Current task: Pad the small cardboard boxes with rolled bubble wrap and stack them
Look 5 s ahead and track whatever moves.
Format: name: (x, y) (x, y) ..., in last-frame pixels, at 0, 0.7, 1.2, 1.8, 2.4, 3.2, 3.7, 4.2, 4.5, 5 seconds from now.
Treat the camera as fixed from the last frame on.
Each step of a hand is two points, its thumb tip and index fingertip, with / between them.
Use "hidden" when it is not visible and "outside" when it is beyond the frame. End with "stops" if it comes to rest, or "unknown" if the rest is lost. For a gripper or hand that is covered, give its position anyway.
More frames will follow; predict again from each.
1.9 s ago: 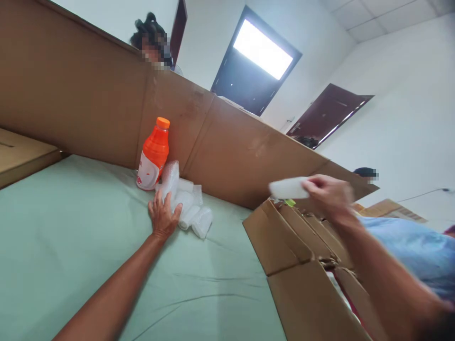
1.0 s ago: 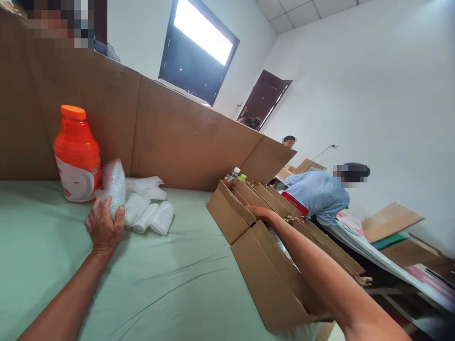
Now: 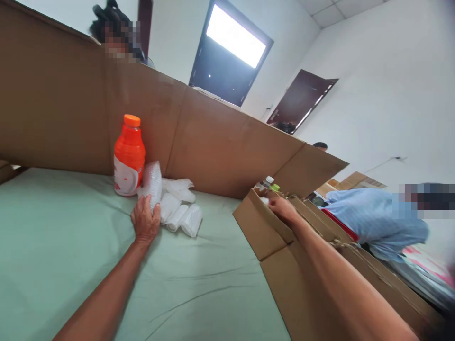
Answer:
small cardboard box with white and blue snack bags: (302, 292) (302, 292) (302, 292) (302, 292) (302, 292) (302, 292) (302, 292) (302, 292) (328, 324) hidden
left hand: (155, 204)/(149, 195) (142, 198)/(131, 189) (146, 198)/(139, 189) (151, 205)/(142, 191) (152, 204)/(135, 187) (175, 304)/(179, 276) (160, 311)/(173, 285) (174, 339)/(176, 301) outside outside

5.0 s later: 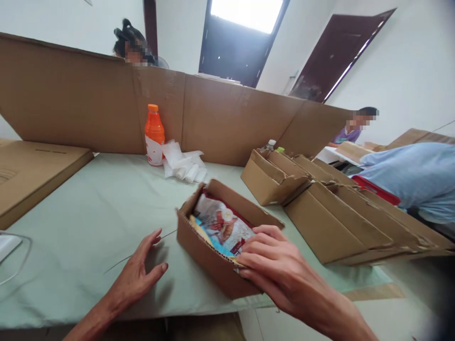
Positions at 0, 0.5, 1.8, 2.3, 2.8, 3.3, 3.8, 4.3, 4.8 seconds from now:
small cardboard box with white and blue snack bags: (222, 239) (208, 238) (143, 191) (147, 185) (153, 187) stops
folded bubble wrap piece: (173, 154) (173, 154) (180, 156) (209, 219) (213, 214) (206, 245) (203, 259) (206, 247) (145, 174)
left hand: (163, 259)/(160, 231) (170, 254)/(169, 234) (130, 218)/(115, 210) (129, 217)/(117, 210) (149, 257)/(146, 239) (195, 254)/(199, 236) (192, 261)/(200, 246) (172, 249)/(179, 238) (123, 214)/(111, 195)
right hand: (246, 268)/(243, 275) (237, 284)/(235, 263) (193, 161)/(187, 154) (228, 226)/(224, 220) (216, 237)/(210, 230) (221, 264)/(213, 252) (215, 268)/(209, 256) (221, 247)/(220, 243) (166, 170)/(161, 172)

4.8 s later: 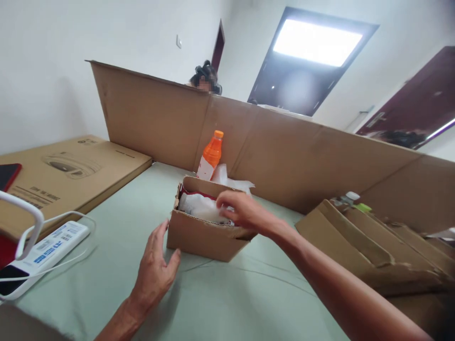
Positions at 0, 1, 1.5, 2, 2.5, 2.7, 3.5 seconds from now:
folded bubble wrap piece: (203, 207) (203, 216) (264, 242) (209, 292) (234, 309) (256, 219) (202, 224)
left hand: (174, 246)/(167, 220) (174, 249)/(166, 230) (204, 309)/(202, 276) (215, 295)/(211, 295) (203, 303)/(198, 267) (181, 246)/(163, 216) (182, 239)/(162, 202)
right hand: (228, 209)/(223, 211) (216, 224)/(212, 226) (273, 255)/(263, 251) (225, 331)/(223, 302) (256, 322)/(249, 324) (269, 233)/(262, 235) (270, 212)/(266, 206)

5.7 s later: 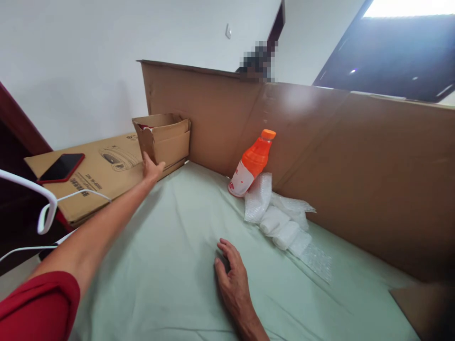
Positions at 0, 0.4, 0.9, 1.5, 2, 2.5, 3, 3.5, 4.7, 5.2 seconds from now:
smartphone in red case: (62, 168) (62, 168) (62, 168) (64, 160) (81, 176) (90, 173) (92, 172) (88, 174) (73, 163) (61, 168)
left hand: (168, 158)/(161, 151) (193, 296)/(205, 263) unknown
right hand: (219, 259)/(216, 246) (214, 256)/(211, 247) (212, 258)/(208, 251) stops

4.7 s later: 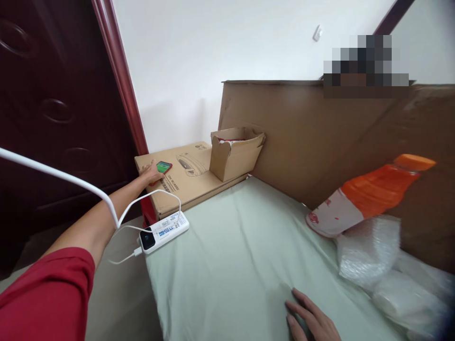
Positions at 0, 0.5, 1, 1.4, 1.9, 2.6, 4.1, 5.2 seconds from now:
long bubble wrap strip: (429, 275) (429, 275) (429, 275) (429, 275) (429, 275) (429, 275) outside hidden
left hand: (162, 173)/(158, 168) (143, 185)/(143, 177) unknown

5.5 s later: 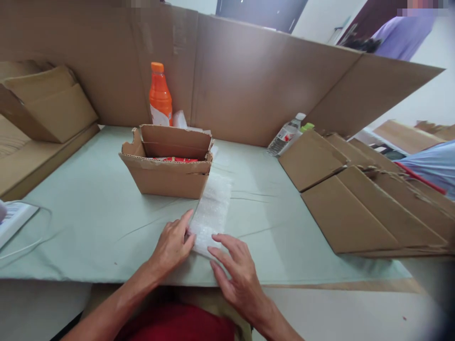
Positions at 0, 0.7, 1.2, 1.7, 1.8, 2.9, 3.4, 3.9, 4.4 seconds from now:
long bubble wrap strip: (211, 214) (209, 227) (213, 233) (214, 236) (215, 235) (221, 204) (163, 145) (162, 155) (168, 153)
left hand: (191, 232)/(194, 210) (191, 243)/(198, 227) (197, 249)/(205, 230) (199, 250)/(208, 233) (202, 241)/(207, 225) (142, 171)/(130, 139) (141, 182)/(143, 168) (141, 177)/(112, 154) (145, 176)/(124, 159)
right hand: (217, 257)/(207, 244) (216, 259)/(210, 249) (223, 261)/(217, 250) (226, 258)/(220, 248) (224, 257)/(219, 246) (233, 214)/(232, 210) (177, 148)/(179, 150) (181, 155)/(177, 160) (179, 150)/(178, 151)

